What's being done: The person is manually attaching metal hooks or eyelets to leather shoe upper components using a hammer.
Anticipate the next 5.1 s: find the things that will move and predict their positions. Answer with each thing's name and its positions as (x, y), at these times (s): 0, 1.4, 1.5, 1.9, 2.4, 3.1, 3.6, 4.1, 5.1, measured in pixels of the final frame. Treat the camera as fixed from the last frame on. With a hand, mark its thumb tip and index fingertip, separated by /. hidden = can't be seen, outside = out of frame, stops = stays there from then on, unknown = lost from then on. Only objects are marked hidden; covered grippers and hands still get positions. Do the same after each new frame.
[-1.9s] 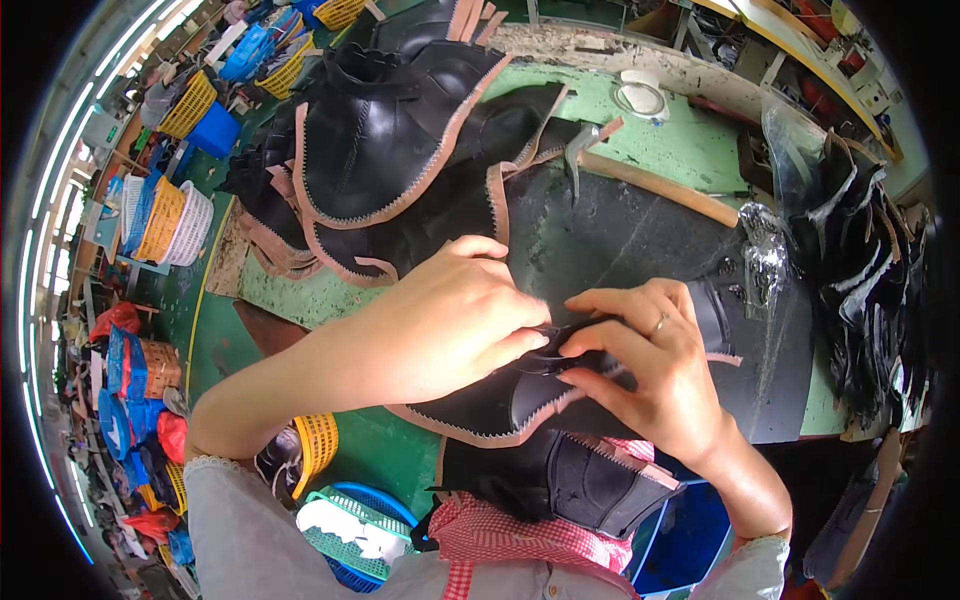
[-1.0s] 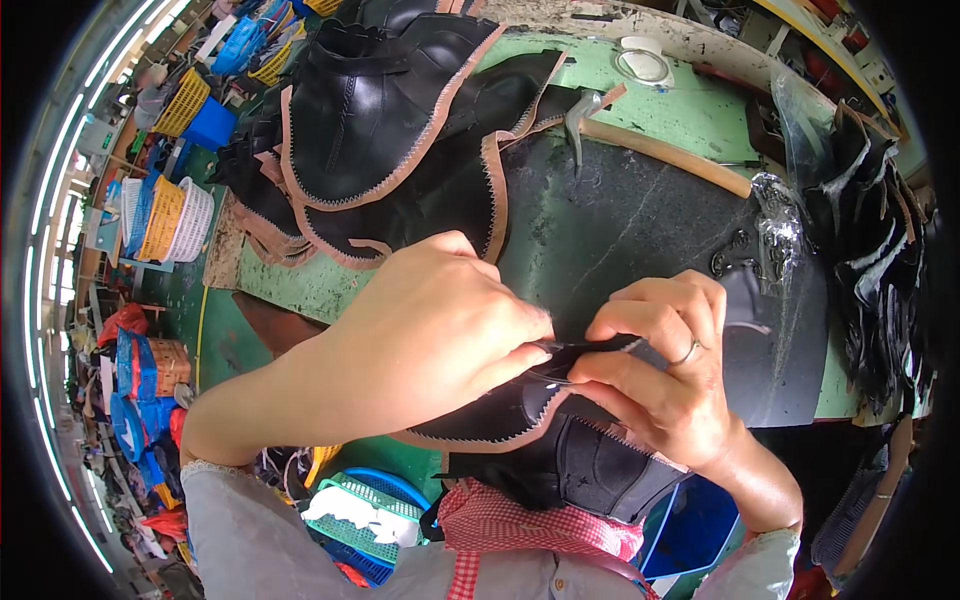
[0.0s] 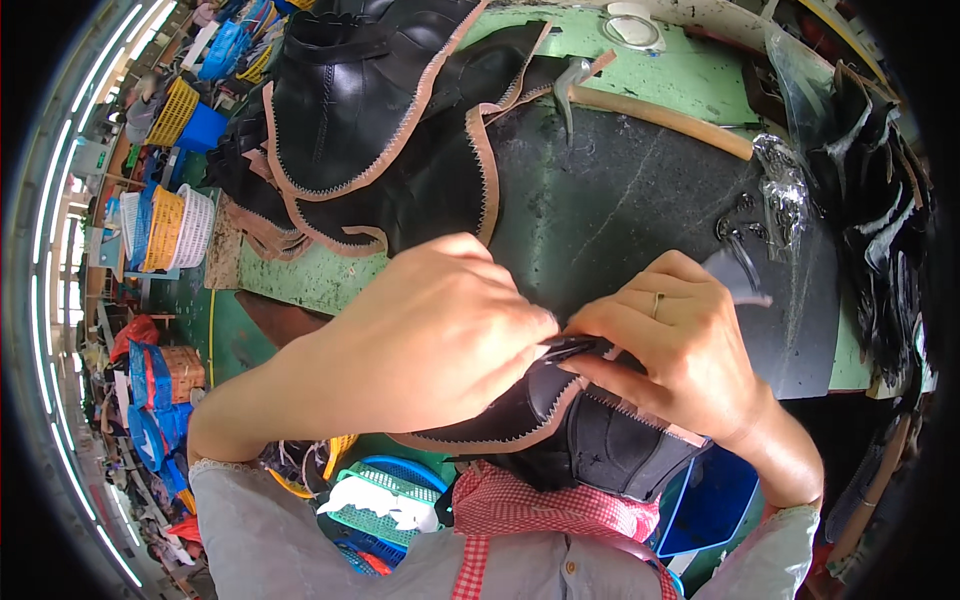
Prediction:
black leather shoe upper with tan trim: (552, 378) (535, 260) (512, 257) (512, 255) (512, 258) (507, 257) (502, 258) (510, 263) (512, 272)
wooden-handled hammer: (630, 106) (657, 96) (664, 85) (623, 263) (600, 334) (589, 290) (556, 270) (533, 352) (627, 153)
left hand: (523, 358)/(528, 334) (519, 336)/(546, 312) (519, 342)/(548, 317) (525, 349)/(558, 316) (530, 358)/(557, 330) (531, 356)/(552, 332) (534, 348)/(532, 320) (522, 370)/(528, 354) (507, 342)/(521, 335)
right hand: (584, 365)/(587, 325) (612, 87)/(614, 69) (642, 81)/(653, 92) (637, 291)/(624, 293) (612, 372)/(623, 351) (611, 325)/(609, 301) (577, 294)/(579, 301) (566, 369)/(578, 349) (601, 144)/(607, 123)

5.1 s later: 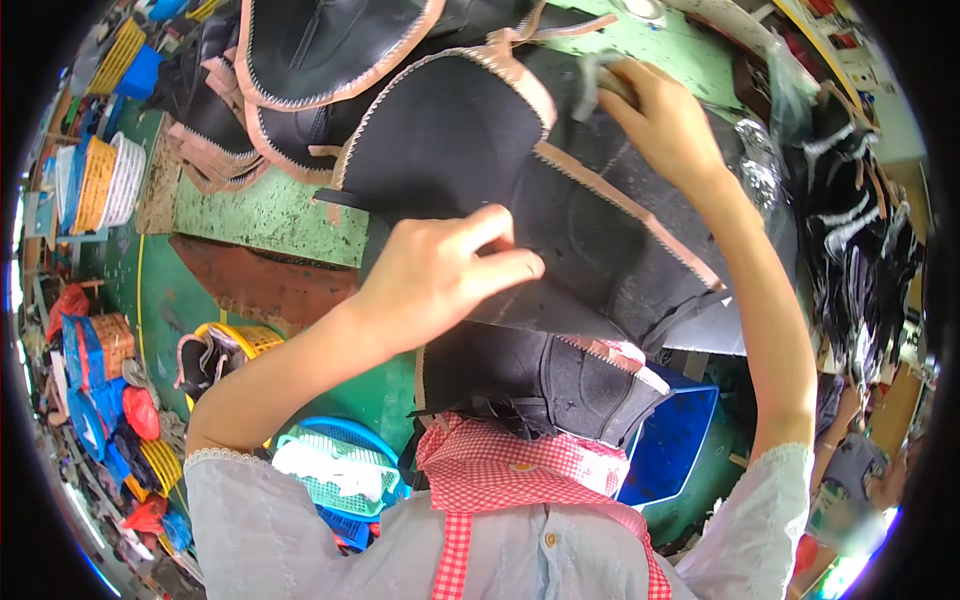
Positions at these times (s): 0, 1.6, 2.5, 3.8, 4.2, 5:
black leather shoe upper with tan trim: (518, 202) (661, 387) stops
wooden-handled hammer: (638, 105) (637, 53) stops
black leather shoe upper with tan trim: (330, 42) outside (624, 187) stops
small dark metal hook fitting: hidden (644, 111) (672, 270) (683, 302) (676, 327) (675, 335)
left hand: (496, 281)/(514, 273) (403, 12)/outside (652, 269)/(653, 248) (658, 314)/(669, 291) (658, 324)/(655, 312) (650, 339)/(675, 313)
right hand: (602, 94)/(608, 77) (643, 118)/(634, 125) (665, 289)/(683, 261) (686, 330)/(705, 300) (685, 356)/(692, 340) (676, 369)/(679, 353)

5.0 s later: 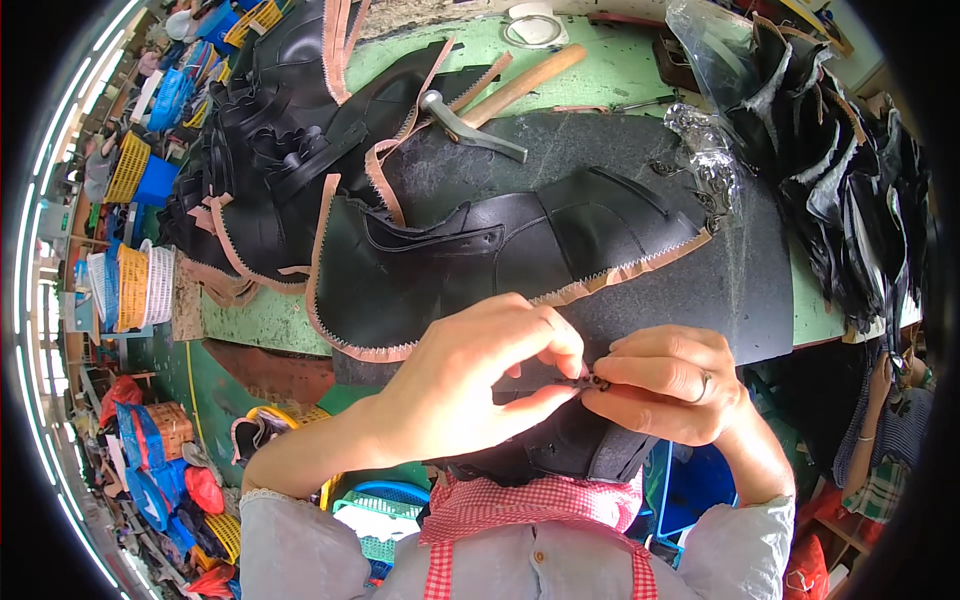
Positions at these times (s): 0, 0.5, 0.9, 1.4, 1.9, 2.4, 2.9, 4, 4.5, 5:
black leather shoe upper with tan trim: (487, 255) (487, 255) (487, 255) (487, 255) (487, 255) (487, 255) (487, 255) (500, 332) (500, 348) (511, 340)
small dark metal hook fitting: (590, 381) (579, 381) (578, 392) (576, 395) (578, 398) (573, 420) (572, 432) (503, 358) (494, 366) (495, 362)
left hand: (560, 389)/(565, 364) (553, 377)/(571, 356) (555, 391)/(580, 358) (554, 403)/(581, 361) (551, 398)/(589, 363) (543, 416)/(562, 366) (536, 449)/(555, 421) (473, 310)/(463, 286) (483, 337)/(469, 315) (486, 332)/(481, 310)
right hand: (614, 411)/(597, 399) (609, 411)/(594, 400) (607, 422)/(597, 412) (608, 427)/(591, 418) (606, 427)/(590, 419) (599, 444)/(588, 439) (593, 447)/(595, 434) (526, 361)/(520, 348) (527, 375)/(517, 359) (528, 373)/(518, 358)

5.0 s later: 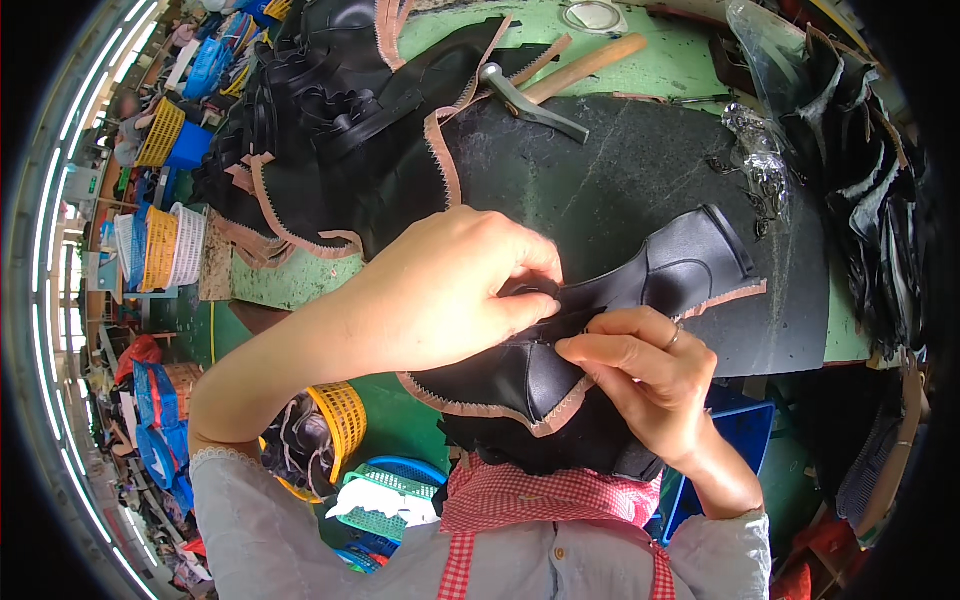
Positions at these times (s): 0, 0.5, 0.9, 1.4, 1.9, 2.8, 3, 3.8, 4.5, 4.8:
black leather shoe upper with tan trim: (562, 322) (576, 313) (592, 310) (594, 316) (591, 316) (607, 305) (615, 307) (617, 304) stops
small dark metal hook fitting: (546, 343) (578, 330) (592, 337) (586, 348) (578, 352) (588, 348) (597, 347) (597, 349) (604, 359) (602, 349)
left hand: (541, 310)/(536, 288) (548, 347)/(529, 302) (562, 348)/(553, 296) (570, 337)/(556, 320) (570, 337)/(553, 322) (579, 327)/(566, 314) (581, 333)/(560, 317) (576, 334)/(559, 320) (590, 333)/(570, 322) (588, 331)/(575, 313)
right hand: (577, 357)/(570, 341) (589, 336)/(623, 295) (605, 342)/(616, 310) (606, 353)/(612, 325) (604, 353)/(606, 334) (610, 354)/(616, 328) (618, 351)/(624, 330) (614, 351)/(617, 332) (628, 351)/(620, 331) (621, 346)/(618, 324)

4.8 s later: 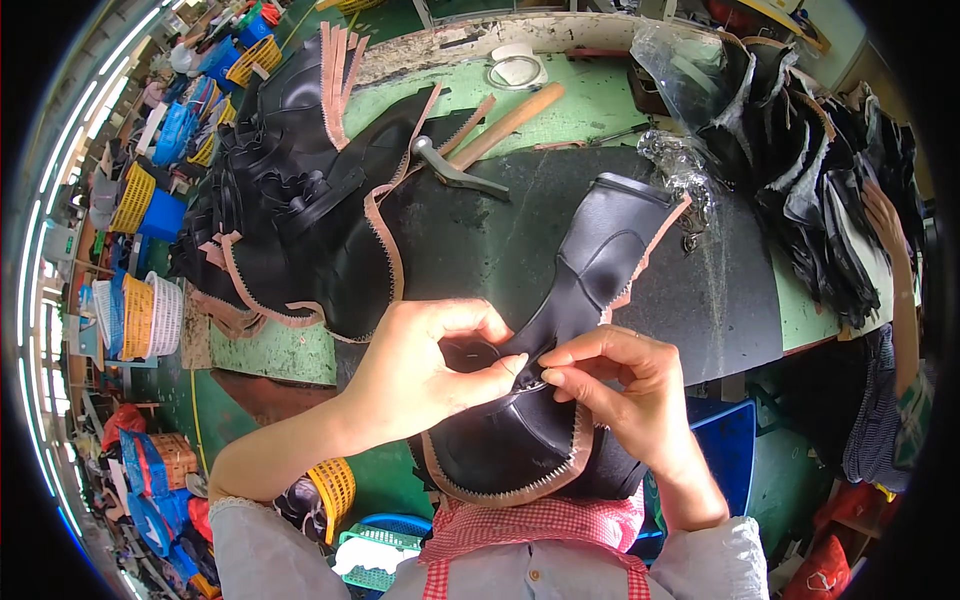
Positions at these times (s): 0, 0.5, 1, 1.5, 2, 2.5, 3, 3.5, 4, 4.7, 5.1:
black leather shoe upper with tan trim: (543, 337) (547, 341) (546, 342) (544, 345) (546, 340) (538, 323) (549, 320) (559, 346) (555, 352) (555, 358) (550, 365)
small dark metal hook fitting: (534, 382) (539, 380) (537, 379) (541, 362) (540, 359) (527, 356) (548, 353) (554, 376) (548, 379) (553, 378) (543, 382)
left hand: (517, 368)/(503, 355) (524, 372)/(498, 366) (509, 363)/(500, 354) (514, 368)/(510, 355) (518, 359)/(515, 348) (526, 332)/(515, 322) (544, 330)/(530, 317) (558, 347)/(539, 333) (554, 344)/(537, 337) (560, 351)/(533, 343) (551, 363)/(528, 351)
right hand: (551, 377)/(545, 359) (553, 380)/(557, 368) (548, 383)/(559, 369) (544, 373)/(558, 365) (542, 374)/(558, 357) (547, 363)/(561, 349) (558, 369)/(579, 322) (577, 378)/(586, 352) (575, 379)/(578, 357) (568, 374)/(578, 361) (563, 376)/(573, 365)

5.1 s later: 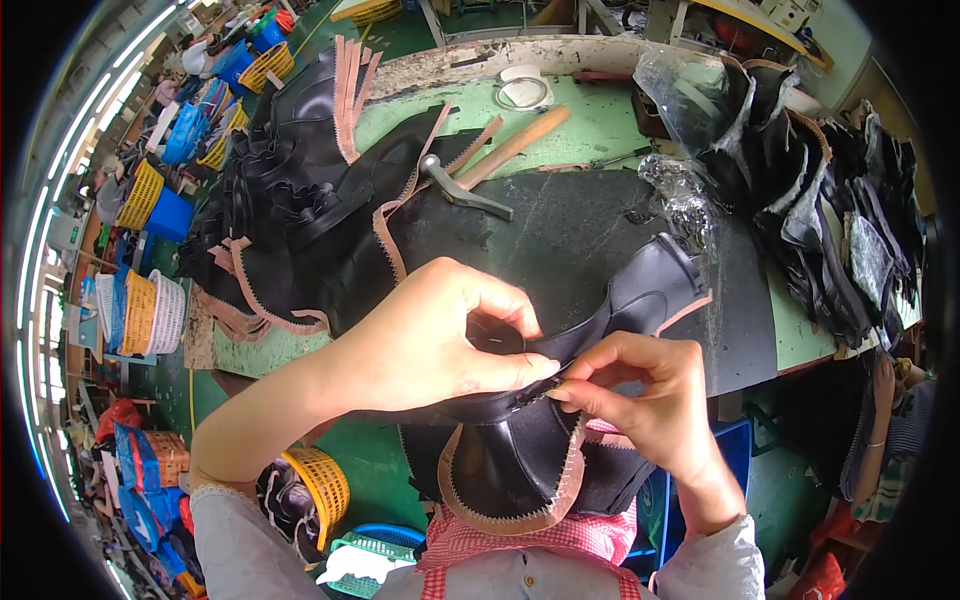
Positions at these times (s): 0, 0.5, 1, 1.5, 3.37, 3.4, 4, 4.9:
black leather shoe upper with tan trim: (547, 378) (533, 420) (533, 408) (536, 389) (528, 400) (529, 399) (529, 401) (536, 394)
small dark metal hook fitting: (540, 394) (536, 418) (531, 402) (535, 383) (534, 412) stops
left hand: (548, 376)/(526, 364) (527, 391)/(526, 369) (508, 416)/(506, 375) (506, 396)/(508, 359) (506, 400)/(504, 373) (505, 403)/(505, 373) (498, 403)/(498, 375) (509, 391)/(509, 365)
right hand: (559, 390)/(569, 379) (563, 411)/(551, 346) (550, 408)/(567, 384) (560, 391)/(576, 352) (562, 420)/(558, 389) (561, 418)/(559, 387) (557, 422)/(559, 397) (571, 417)/(566, 391)

